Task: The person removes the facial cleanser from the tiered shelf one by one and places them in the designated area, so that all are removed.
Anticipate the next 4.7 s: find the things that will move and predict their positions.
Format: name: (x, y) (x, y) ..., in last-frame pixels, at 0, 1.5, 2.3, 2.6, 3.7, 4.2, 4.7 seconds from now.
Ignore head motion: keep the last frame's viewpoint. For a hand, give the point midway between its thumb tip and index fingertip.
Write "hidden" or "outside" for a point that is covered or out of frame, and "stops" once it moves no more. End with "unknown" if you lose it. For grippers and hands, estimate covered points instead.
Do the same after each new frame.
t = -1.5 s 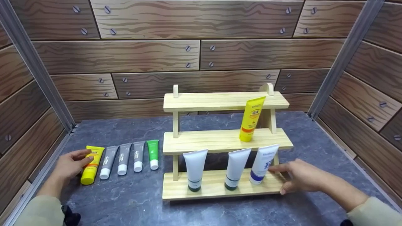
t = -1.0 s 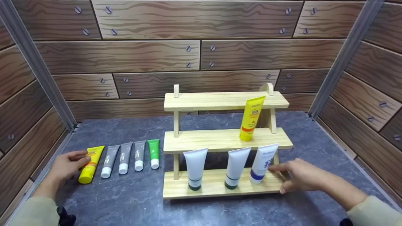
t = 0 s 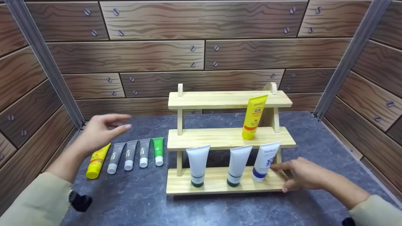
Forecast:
yellow tube with orange stripe: (253, 117) (253, 117) (253, 118) (253, 118) (249, 119) (224, 112) (187, 112)
left hand: (139, 126) (253, 114) (266, 115) (266, 115) (256, 117) (231, 110) (193, 111)

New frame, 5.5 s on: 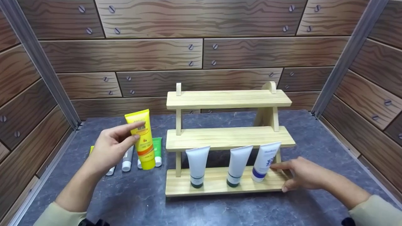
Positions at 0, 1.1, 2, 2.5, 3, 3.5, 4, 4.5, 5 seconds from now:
yellow tube with orange stripe: (143, 140) (134, 177) (149, 195) (153, 194) stops
left hand: (150, 132) (144, 162) (160, 179) (166, 182) stops

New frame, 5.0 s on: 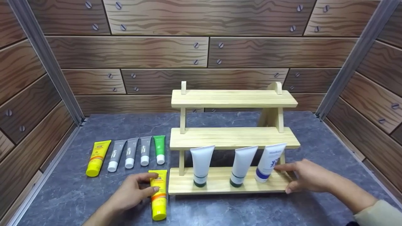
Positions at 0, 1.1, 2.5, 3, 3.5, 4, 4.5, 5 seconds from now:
white tube with dark green cap: (201, 166) (201, 166) (201, 166) (200, 166) (190, 168) (155, 166) (135, 173) (131, 185)
left hand: (167, 183) (172, 169) (211, 168) (208, 165) (196, 162) (162, 157) (143, 158) (140, 165)

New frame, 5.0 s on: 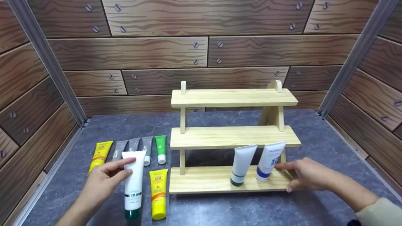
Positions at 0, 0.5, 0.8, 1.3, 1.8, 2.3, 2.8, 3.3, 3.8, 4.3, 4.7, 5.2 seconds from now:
white tube with dark green cap: (133, 185) (135, 191) (135, 194) stops
left hand: (141, 165) (144, 171) (145, 173) (145, 175) (147, 177) (150, 179) (150, 180) (150, 178) (150, 179) (149, 181) (150, 182) (146, 181)

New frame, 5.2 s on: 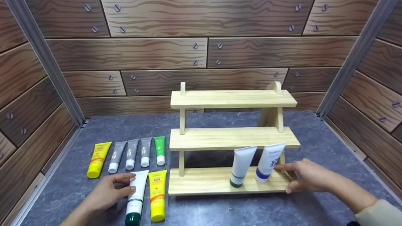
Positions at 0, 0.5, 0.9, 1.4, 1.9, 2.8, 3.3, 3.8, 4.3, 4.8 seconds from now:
white tube with dark green cap: (241, 166) (241, 166) (241, 166) (241, 166) (241, 166) (241, 166) (241, 165) (238, 168) (224, 165) (204, 161)
left hand: (145, 183) (148, 174) (177, 165) (223, 163) (246, 166) (253, 167) (251, 163) (247, 163) (234, 160) (213, 156)

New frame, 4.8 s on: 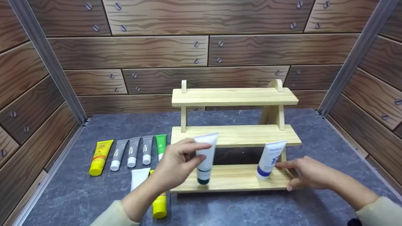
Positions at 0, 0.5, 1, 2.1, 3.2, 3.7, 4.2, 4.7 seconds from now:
white tube with dark green cap: (205, 159) (173, 154) (145, 152) (112, 168) (112, 191) (113, 194) stops
left hand: (214, 154) (183, 150) (153, 146) (122, 153) (124, 172) (127, 176) (129, 178) (130, 178)

